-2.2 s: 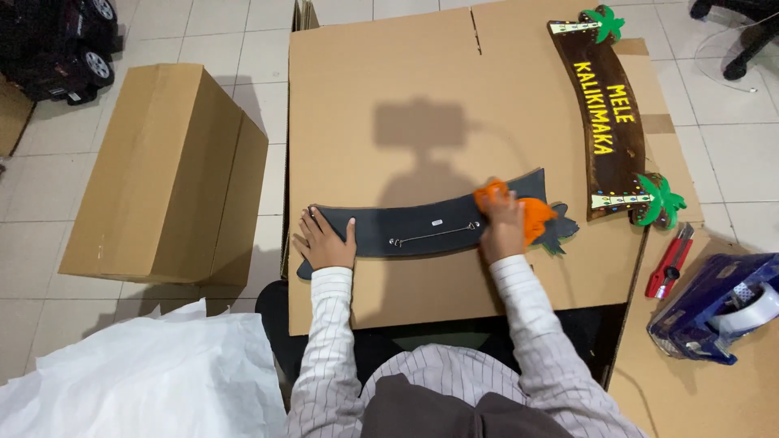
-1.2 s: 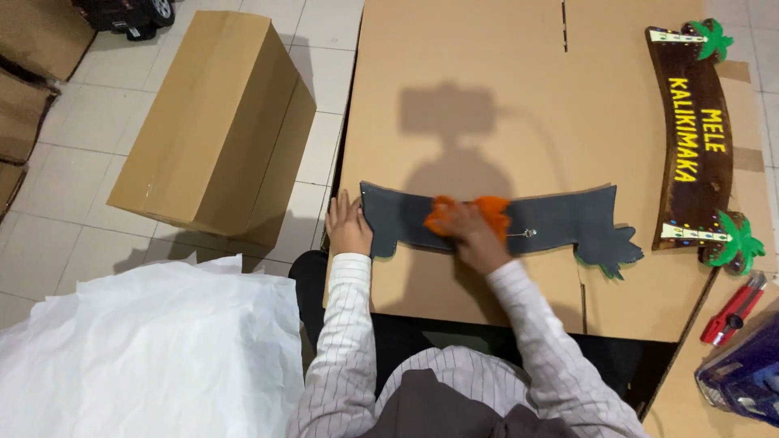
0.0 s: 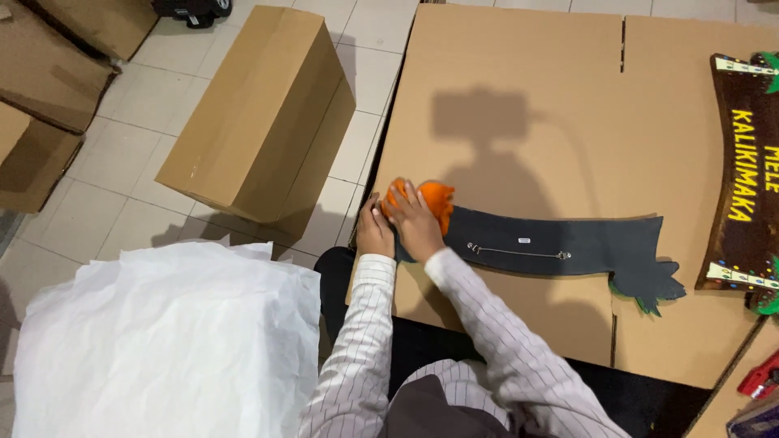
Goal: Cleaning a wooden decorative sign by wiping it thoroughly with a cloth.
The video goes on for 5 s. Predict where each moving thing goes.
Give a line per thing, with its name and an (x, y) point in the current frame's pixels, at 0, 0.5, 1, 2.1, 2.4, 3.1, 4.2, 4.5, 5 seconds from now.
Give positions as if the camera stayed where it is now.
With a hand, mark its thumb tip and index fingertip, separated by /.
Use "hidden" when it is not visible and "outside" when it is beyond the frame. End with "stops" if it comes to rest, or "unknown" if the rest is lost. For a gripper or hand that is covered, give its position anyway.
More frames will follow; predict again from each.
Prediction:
orange cloth: (421, 204) (424, 201) (438, 234) (417, 251) (403, 232) (567, 249) (429, 234) (426, 229) (535, 271)
left hand: (373, 209)/(374, 195) (374, 209)/(376, 198) (364, 224)/(358, 217) (396, 268)/(370, 242) (392, 266)/(367, 244) (406, 268)/(362, 233) (411, 257)/(375, 215) (404, 265)/(378, 231) (401, 267)/(370, 229)
right hand: (387, 215)/(383, 200) (390, 199)/(388, 182) (410, 246)/(402, 226) (381, 270)/(371, 251) (366, 252)/(359, 236) (529, 243)/(532, 224) (404, 250)/(398, 231) (392, 250)/(391, 224) (507, 298)/(497, 269)

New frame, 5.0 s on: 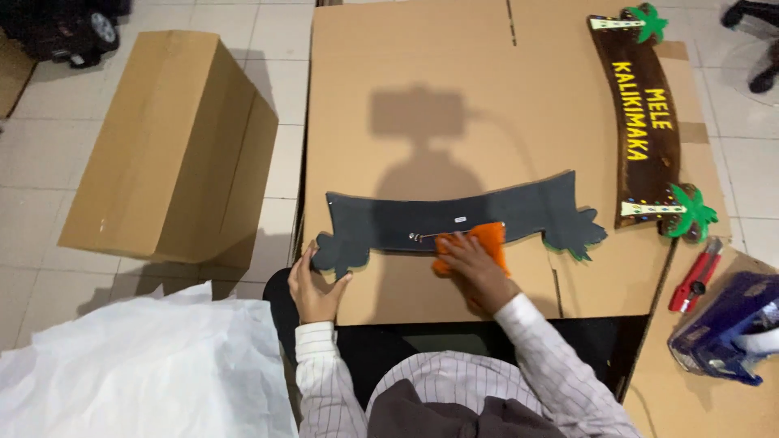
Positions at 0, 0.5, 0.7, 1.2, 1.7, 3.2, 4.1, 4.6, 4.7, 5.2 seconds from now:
wooden palm-tree sign with dark back: (456, 224) (455, 223) (456, 224) (469, 215) (464, 214) (439, 217) (439, 217) (438, 218) (439, 216) (450, 244)
orange cloth: (475, 249) (475, 245) (477, 248) (574, 231) (613, 227) (601, 231) (597, 234) (595, 232) (596, 231) (636, 253)
left hand: (350, 276)/(310, 247) (349, 276)/(313, 249) (348, 276)/(314, 248) (351, 276)/(323, 249) (356, 268)/(331, 242) (333, 268)/(320, 247) (332, 268)/(318, 247) (334, 267)/(314, 245) (334, 268)/(308, 244) (327, 274)/(289, 263)
right hand: (457, 281)/(440, 256) (447, 257)/(441, 234) (450, 259)/(442, 239) (546, 231)/(555, 214) (614, 219)/(630, 207) (574, 203)/(585, 210) (585, 223)/(589, 216) (581, 218)/(586, 212) (584, 214)/(589, 210) (648, 228)/(644, 223)

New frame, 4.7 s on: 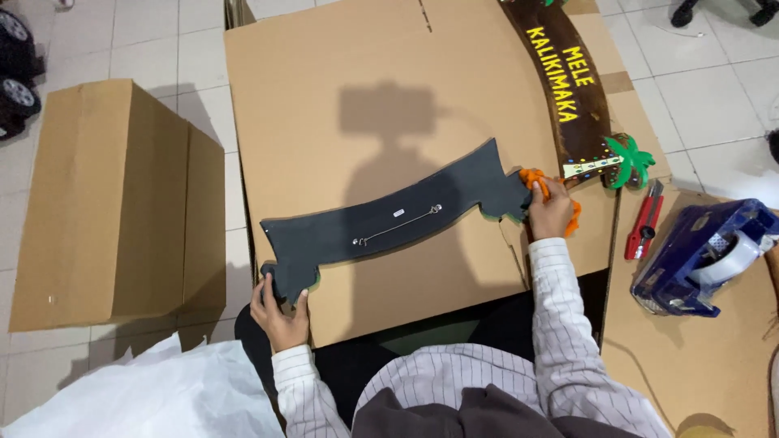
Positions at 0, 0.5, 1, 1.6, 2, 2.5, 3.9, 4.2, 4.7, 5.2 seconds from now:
wooden palm-tree sign with dark back: (396, 217) (412, 243) (416, 256) (409, 256) (408, 254) (410, 255) (412, 236) (404, 224) (414, 237) (413, 217)
orange cloth: (550, 197) (586, 213) (614, 202) (525, 224) (523, 240) (497, 242) (420, 310) (480, 294) (479, 294) (446, 208)
left hand: (302, 291)/(268, 274) (291, 301)/(251, 299) (273, 300)/(248, 302) (280, 292)/(251, 302) (282, 293)/(251, 300) (283, 297)/(252, 303) (273, 254)/(244, 260) (257, 238)/(249, 240) (272, 271)/(262, 263) (280, 277)/(296, 274)
right hand: (535, 183)/(539, 178) (591, 186)/(587, 183) (629, 190)/(625, 182) (514, 234)/(516, 222) (526, 235)/(534, 227) (500, 229)/(503, 227) (415, 298)/(409, 286) (485, 274)/(481, 264) (488, 270)/(482, 260) (443, 231)/(432, 205)

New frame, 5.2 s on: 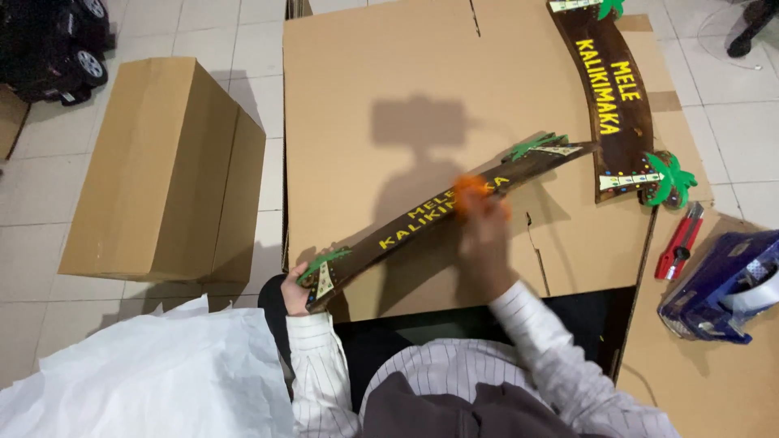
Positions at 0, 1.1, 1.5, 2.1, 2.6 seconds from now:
wooden palm-tree sign with dark back: (441, 209) (449, 216) (453, 226) (455, 246) (474, 290)
orange cloth: (477, 197) (611, 156) (581, 184) (594, 230) (639, 315)
left hand: (307, 250)/(323, 250) (315, 261)/(324, 249) (319, 265)/(312, 260) (305, 261)/(302, 245) (283, 273)/(302, 250)
right hand: (471, 220)/(464, 193) (617, 161)/(618, 145) (608, 159)/(599, 173) (601, 210)/(601, 217) (619, 270)/(613, 265)

